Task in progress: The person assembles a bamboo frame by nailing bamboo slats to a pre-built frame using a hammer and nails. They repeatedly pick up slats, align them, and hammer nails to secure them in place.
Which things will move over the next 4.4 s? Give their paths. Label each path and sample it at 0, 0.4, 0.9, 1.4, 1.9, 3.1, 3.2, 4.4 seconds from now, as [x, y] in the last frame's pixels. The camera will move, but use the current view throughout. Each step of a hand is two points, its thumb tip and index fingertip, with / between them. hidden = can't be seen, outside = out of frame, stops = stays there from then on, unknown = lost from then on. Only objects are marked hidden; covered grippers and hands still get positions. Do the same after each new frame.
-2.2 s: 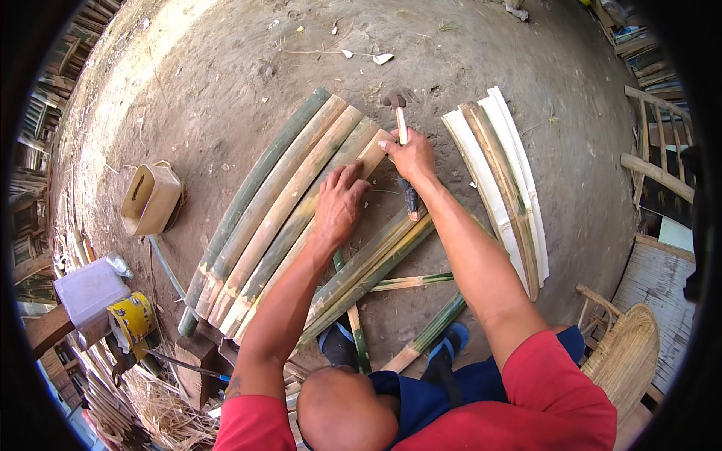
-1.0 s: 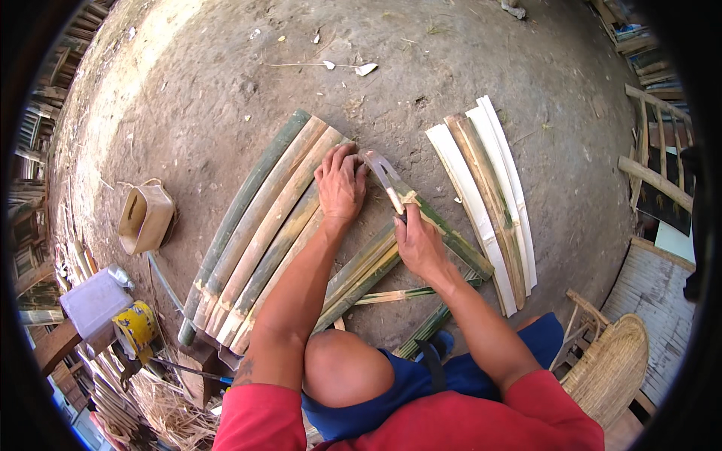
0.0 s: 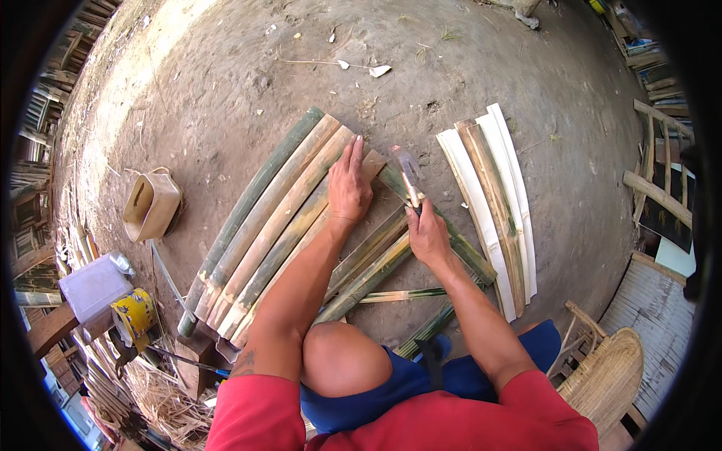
claw hammer: [411, 189] [411, 184] [260, 309] [239, 301] [236, 299] [258, 343] [258, 342] [246, 368]
tan bamboo slat: [303, 245] [304, 246] [285, 275] stops
left hand: [357, 177]/[354, 138] [352, 173]/[347, 136] [222, 352]/[219, 347] [238, 332]/[239, 331] [229, 347]/[225, 343] [250, 328]/[246, 326] [250, 327]/[246, 326] [257, 318]/[263, 320]
right hand: [409, 215]/[418, 207] [407, 213]/[419, 207] [283, 322]/[279, 307] [264, 317]/[263, 303] [259, 315]/[259, 301] [275, 351]/[275, 342] [275, 350]/[275, 342] [262, 386]/[257, 376]

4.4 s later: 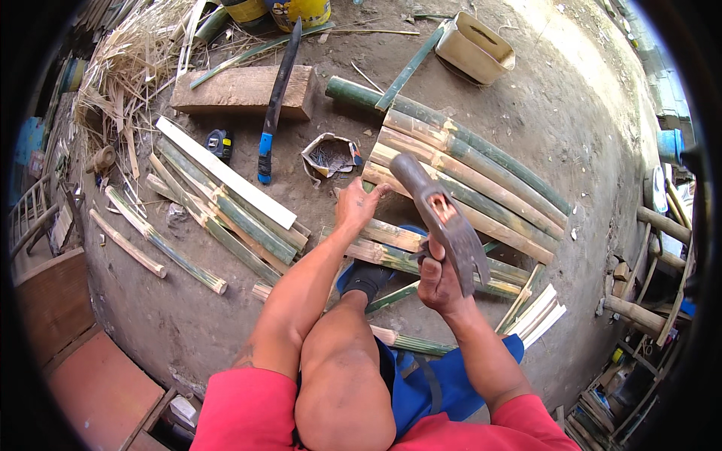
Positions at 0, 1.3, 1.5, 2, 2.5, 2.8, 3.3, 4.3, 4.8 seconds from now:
claw hammer: [440, 225] [497, 235] [485, 244] [482, 235] [495, 238] [492, 233] [423, 214] [435, 232] [525, 257]
green bamboo slat: [420, 244] [444, 251] [435, 242] [446, 225] [452, 227] [455, 227] [457, 228] [457, 228] [463, 232]
left hand: [390, 185]/[364, 184] [424, 254]/[437, 230] [404, 248]/[424, 227] [405, 226]/[426, 208] [417, 226]/[434, 211] [420, 227]/[436, 210] [334, 161]/[331, 154] [322, 157]/[319, 152] [457, 217]/[464, 212]
right hand: [412, 250]/[423, 240] [479, 255]/[481, 251] [471, 262]/[480, 253] [475, 253]/[489, 240] [483, 252]/[497, 243] [479, 248]/[493, 240] [419, 236]/[431, 224] [424, 253]/[432, 245] [509, 261]/[511, 264]

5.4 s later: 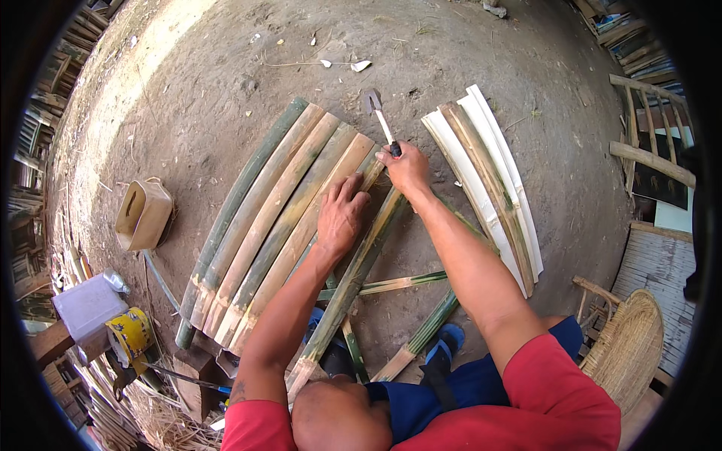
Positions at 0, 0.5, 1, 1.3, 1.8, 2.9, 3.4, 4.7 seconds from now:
claw hammer: [382, 123] [384, 126] [423, 177] [416, 162] [401, 171] [277, 318] [279, 322] [288, 326]
green bamboo slat: [317, 242] [321, 232] [321, 231] [322, 230] [319, 231] [293, 284] stops
left hand: [362, 206]/[366, 198] [370, 159]/[366, 151] [374, 160]/[368, 157] [369, 163]/[362, 143] [365, 167]/[354, 130] [231, 371]/[228, 366] [234, 348]/[235, 347] [237, 359]/[233, 358]
right hand: [378, 154]/[389, 151] [379, 153]/[389, 151] [425, 205]/[427, 190] [418, 193]/[423, 186] [413, 190]/[420, 186] [302, 332]/[302, 320] [300, 338]/[300, 328] [307, 340]/[310, 329]

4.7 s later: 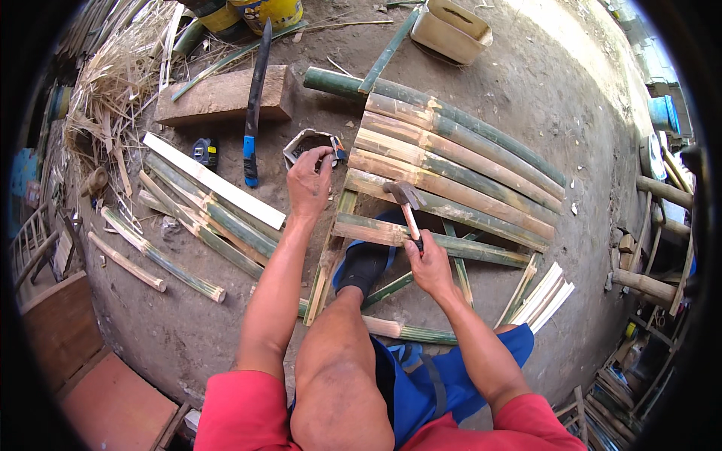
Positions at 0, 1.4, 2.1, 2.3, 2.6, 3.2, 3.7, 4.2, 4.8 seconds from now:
claw hammer: [410, 216] [410, 216] [399, 207] [385, 198] [390, 188] [422, 205] [357, 166] [410, 194] [381, 173]
small metal nail: [323, 159] [326, 178] [351, 180] [350, 178] hidden hidden hidden hidden hidden
left hand: [331, 160]/[327, 154] [332, 181]/[326, 171] [357, 183]/[352, 179] [358, 183]/[353, 178] [362, 182]/[348, 173] [369, 193]/[346, 176] [354, 202]/[346, 188] [369, 192]/[356, 194] [372, 190]/[348, 196]
right hand: [406, 242]/[413, 239] [405, 243]/[416, 241] [398, 230]/[402, 225] [393, 225]/[399, 219] [394, 216]/[402, 215] [407, 224]/[410, 211] [378, 182]/[375, 169] [409, 218]/[415, 211] [390, 210]/[398, 207]

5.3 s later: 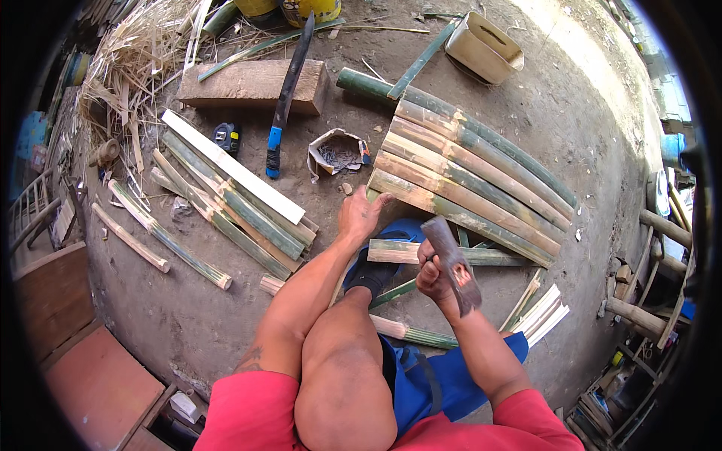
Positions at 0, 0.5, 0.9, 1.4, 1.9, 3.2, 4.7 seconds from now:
claw hammer: [447, 265] [430, 196] [505, 260] [508, 276] [509, 271] [428, 224] [546, 269]
green bamboo slat: [451, 255] [451, 255] [471, 257] [479, 252] [477, 242] [464, 236] [488, 235]
left hand: [391, 195]/[367, 198] [389, 194]/[366, 193] [415, 262]/[429, 235] [395, 234]/[419, 215] [399, 226]/[417, 206] [334, 149]/[334, 143] [536, 264]/[537, 259]
right hand: [402, 238]/[409, 223] [424, 224]/[435, 220] [487, 258]/[489, 260] [496, 258]/[499, 268] [498, 254]/[501, 264] [413, 245]/[422, 248] [533, 269]/[535, 274]

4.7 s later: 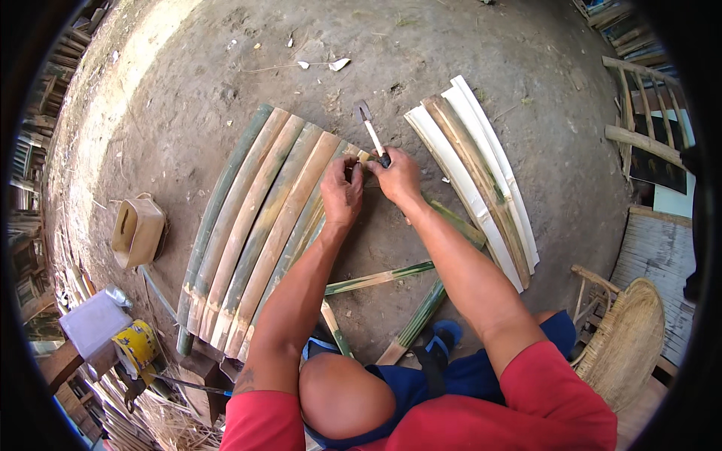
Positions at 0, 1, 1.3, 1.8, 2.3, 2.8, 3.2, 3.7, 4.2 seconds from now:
claw hammer: [373, 135] [409, 167] [410, 165] [416, 200] [305, 206] [231, 326] [252, 327] [250, 316] [247, 323]
green bamboo slat: [309, 239] [309, 232] [309, 230] [308, 230] [300, 256] stops
left hand: [356, 164]/[351, 160] [358, 167]/[357, 151] [348, 173]/[348, 140] [349, 178]/[344, 141] [250, 294]/[244, 269] [245, 437]/[234, 424] [266, 398]/[258, 392] [242, 346]/[243, 343] [235, 353]/[233, 353]
right hand: [368, 162]/[379, 153] [415, 209]/[417, 190] [417, 202]/[420, 198] [410, 217]/[414, 204] [324, 244]/[336, 229] [266, 347]/[264, 325] [283, 346]/[279, 325] [273, 336]/[278, 323] [272, 340]/[277, 327]

